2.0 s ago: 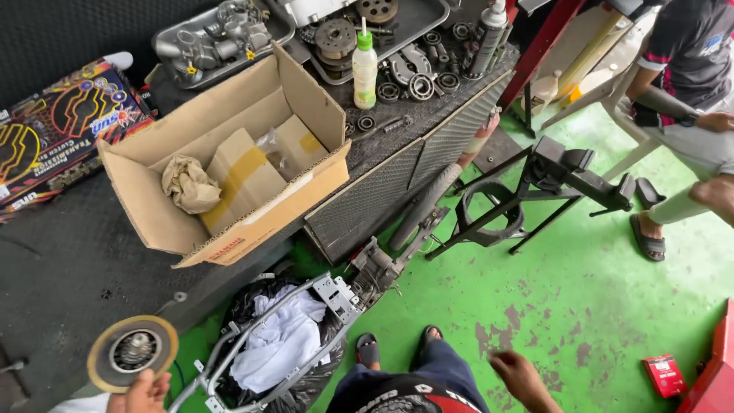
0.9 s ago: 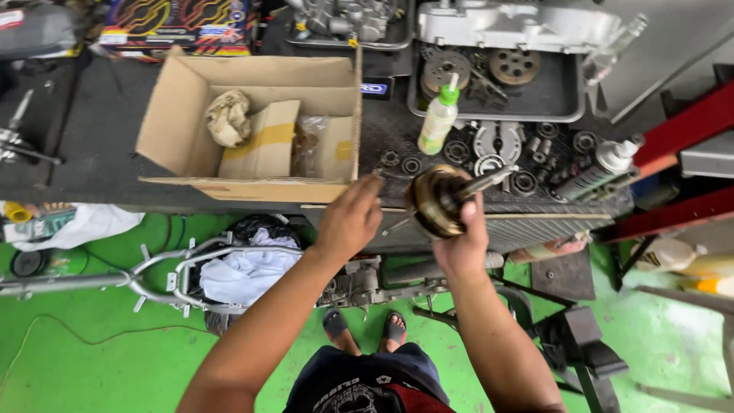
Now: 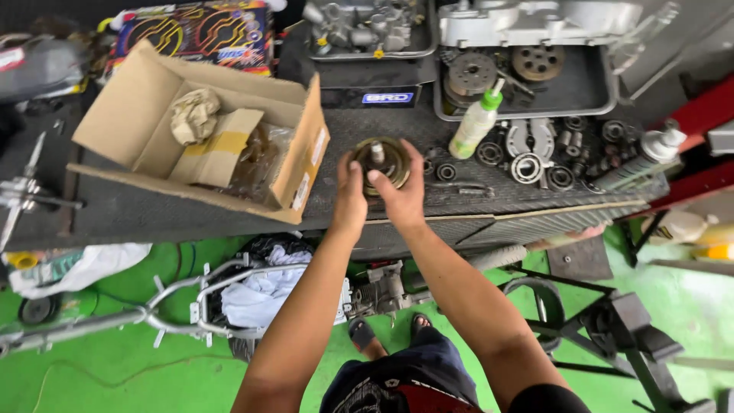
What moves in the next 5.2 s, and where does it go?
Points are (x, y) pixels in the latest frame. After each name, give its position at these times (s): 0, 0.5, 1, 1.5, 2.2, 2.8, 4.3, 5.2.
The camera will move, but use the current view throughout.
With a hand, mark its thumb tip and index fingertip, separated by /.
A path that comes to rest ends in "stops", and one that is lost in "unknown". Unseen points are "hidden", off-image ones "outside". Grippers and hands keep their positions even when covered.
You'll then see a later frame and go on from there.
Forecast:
silver bearing separator tool: (531, 141) (531, 141) (522, 144) (519, 143) (533, 151) (625, 111) (382, 158) (390, 154)
left hand: (355, 161)/(353, 152) (342, 161)/(342, 155) (352, 161)/(350, 156) (354, 159)/(352, 154) (349, 154)/(350, 150) (352, 151)/(354, 143) (331, 154)/(368, 152) (370, 151)/(365, 143)
right hand: (375, 174)/(407, 144) (412, 208)/(419, 176) (529, 147)/(540, 145) (513, 144)/(545, 139) (539, 138)/(554, 142) (610, 114)/(642, 113) (405, 166)/(397, 164) (422, 106)/(413, 121)

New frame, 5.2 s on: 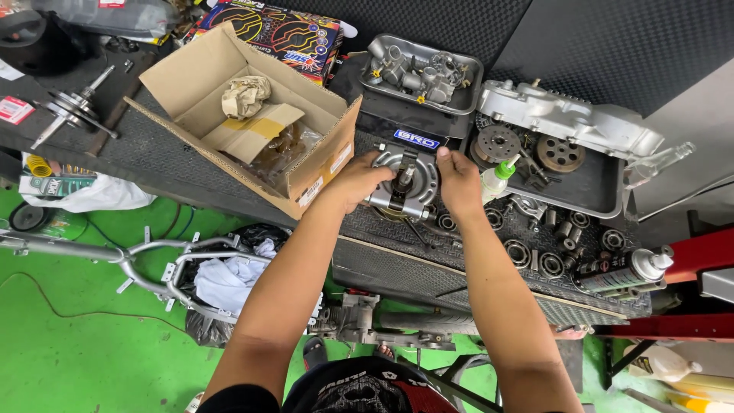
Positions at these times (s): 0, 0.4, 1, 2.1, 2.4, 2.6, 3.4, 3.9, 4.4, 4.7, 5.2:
left hand: (387, 172)/(385, 165) (395, 179)/(391, 171) (383, 174)/(382, 168) (376, 170)/(374, 164) (381, 170)/(380, 165) (382, 170)/(381, 167) (382, 171)/(381, 166) (382, 171)/(381, 165) (385, 153)/(381, 161) (369, 138)/(373, 131) (362, 125)/(375, 150)
right hand: (446, 151)/(435, 162) (455, 148)/(451, 149) (441, 156)/(434, 150) (443, 141)/(435, 143) (441, 139)/(435, 136) (431, 150)/(425, 149) (435, 151)/(429, 141) (446, 147)/(433, 153) (413, 166)/(424, 162) (411, 165)/(429, 158) (416, 167)/(433, 158)

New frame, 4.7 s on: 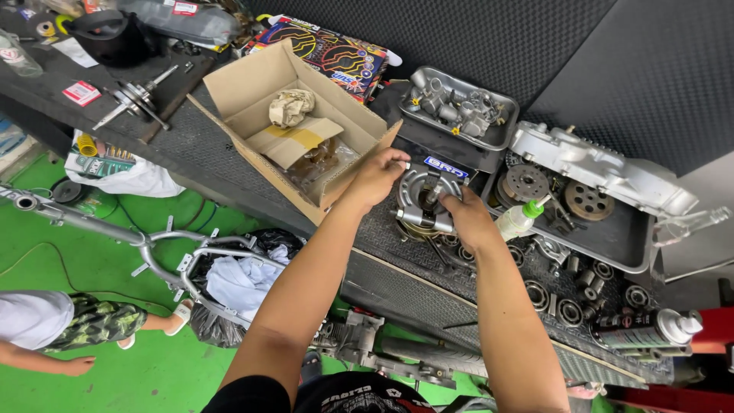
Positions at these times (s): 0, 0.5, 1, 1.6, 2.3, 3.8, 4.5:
left hand: (403, 161)/(407, 155) (399, 148)/(407, 173) (394, 147)/(405, 173) (383, 157)/(393, 155) (387, 152)/(393, 185) (383, 152)/(394, 172) (398, 208)/(398, 228)
right hand: (441, 192)/(458, 188) (445, 195)/(462, 189) (437, 194)/(452, 187) (426, 196)/(436, 190) (431, 198)/(439, 193) (441, 198)/(444, 192) (437, 197)/(442, 191)

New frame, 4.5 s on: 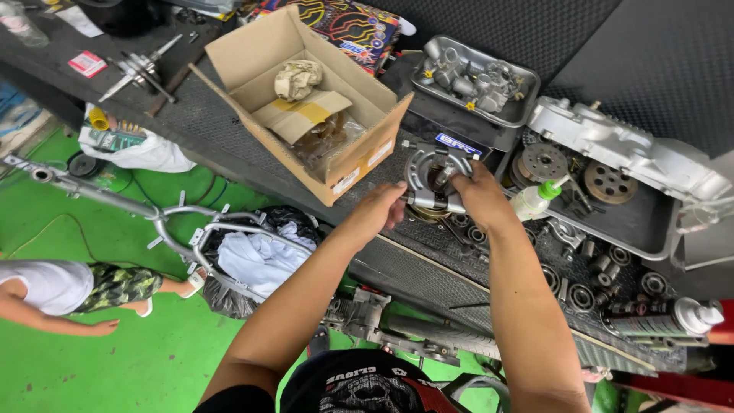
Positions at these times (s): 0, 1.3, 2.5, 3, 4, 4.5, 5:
bronze-colored crankshaft assembly: (436, 190) (423, 198) (433, 193) stops
left hand: (406, 185)/(406, 207) (393, 174)/(395, 223) (392, 176)/(398, 220) (390, 177)/(399, 210) (401, 166)/(400, 207) (423, 176)/(410, 165) (415, 161)/(405, 167)
right hand: (448, 175)/(453, 169) (456, 171)/(459, 174) (451, 174)/(460, 166) (451, 176)/(462, 169) (450, 176)/(456, 172) (450, 175)/(453, 178) (456, 168)/(461, 183)

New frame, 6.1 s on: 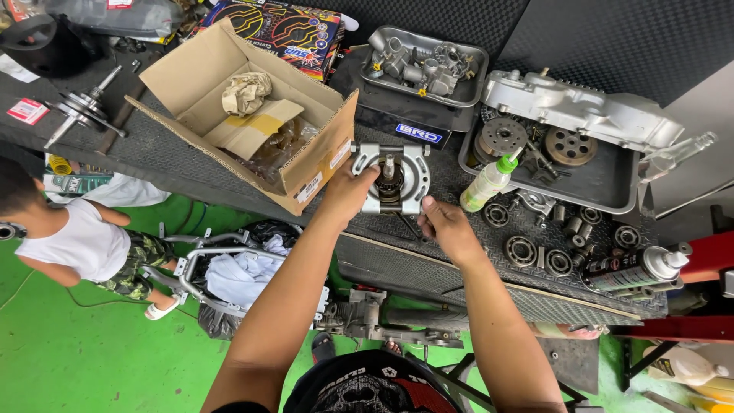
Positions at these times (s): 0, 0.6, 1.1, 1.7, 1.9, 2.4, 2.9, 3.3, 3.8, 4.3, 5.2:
right hand: (431, 199)/(418, 223) (432, 209)/(422, 222) (418, 220)/(418, 216) (414, 233)/(416, 212) (418, 223)/(416, 220) (423, 211)/(417, 226) (419, 229)/(420, 212) (425, 217)/(420, 228) (425, 219)/(420, 225) (418, 230)/(422, 212) (412, 183)/(420, 201)

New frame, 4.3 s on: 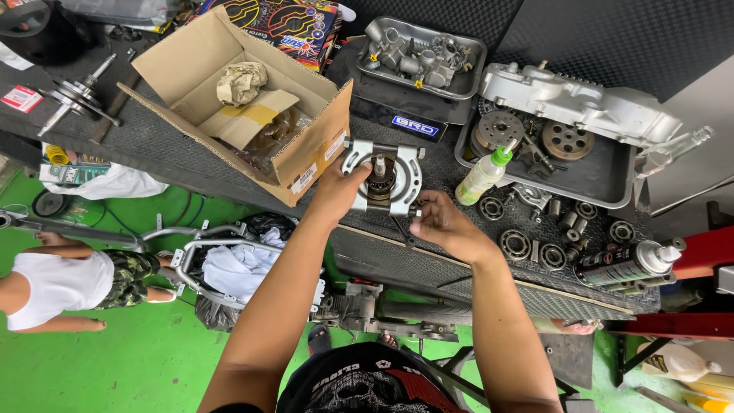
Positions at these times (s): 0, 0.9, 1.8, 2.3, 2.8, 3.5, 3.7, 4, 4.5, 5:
silver bearing separator tool: (381, 178) (382, 177) (381, 177) (392, 166) (386, 160) (382, 175) stops
left hand: (358, 163)/(349, 161) (366, 162)/(355, 159) (360, 162)/(345, 150) (375, 146)/(354, 134) (359, 151)/(358, 139) (359, 155)/(345, 138) (360, 160)/(345, 143) (363, 160)/(350, 144) stops
right hand: (413, 221)/(417, 204) (407, 175)/(415, 193) (418, 168)/(412, 179) (417, 153)/(416, 162) (418, 148)/(412, 163) (415, 164)/(406, 182) (413, 164)/(404, 182) (414, 162)/(410, 171) (416, 162)/(415, 161) (429, 149)/(419, 142)

